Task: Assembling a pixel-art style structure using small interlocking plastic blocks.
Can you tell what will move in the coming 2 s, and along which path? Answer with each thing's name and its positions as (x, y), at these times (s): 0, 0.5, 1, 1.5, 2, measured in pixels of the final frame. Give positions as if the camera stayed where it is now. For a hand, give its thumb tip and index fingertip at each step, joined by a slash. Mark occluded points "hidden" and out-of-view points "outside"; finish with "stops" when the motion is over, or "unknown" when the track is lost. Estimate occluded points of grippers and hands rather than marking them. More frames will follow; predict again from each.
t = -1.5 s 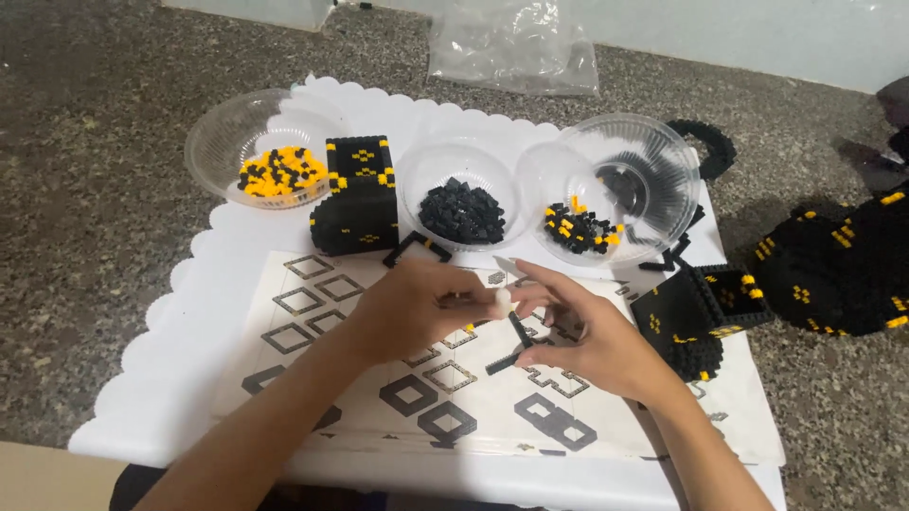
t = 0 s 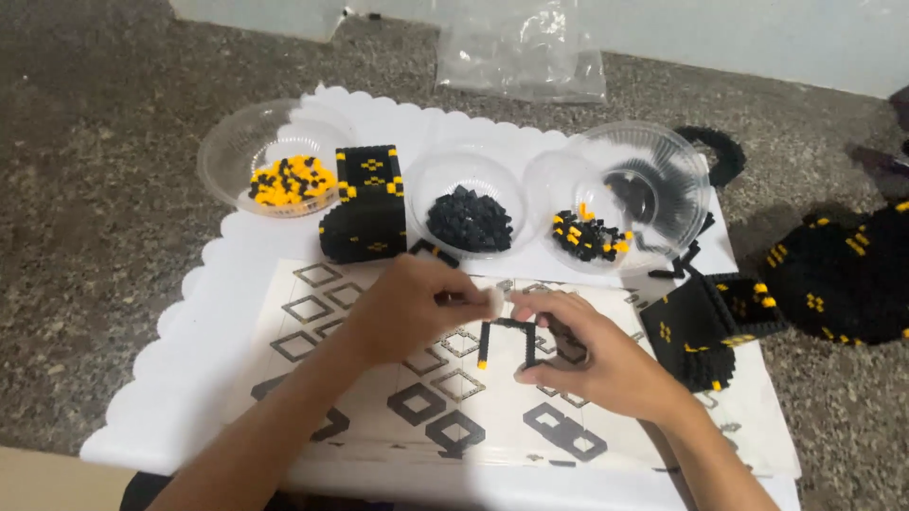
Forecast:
small white plastic tool: (493, 299) (499, 299) (505, 304) (503, 287) (523, 312)
left hand: (491, 308)/(490, 309) (495, 307)/(490, 306) (495, 313)/(489, 324) (492, 293)/(497, 301) (519, 322)/(504, 339)
right hand: (524, 380)/(510, 309) (518, 382)/(515, 292) stops

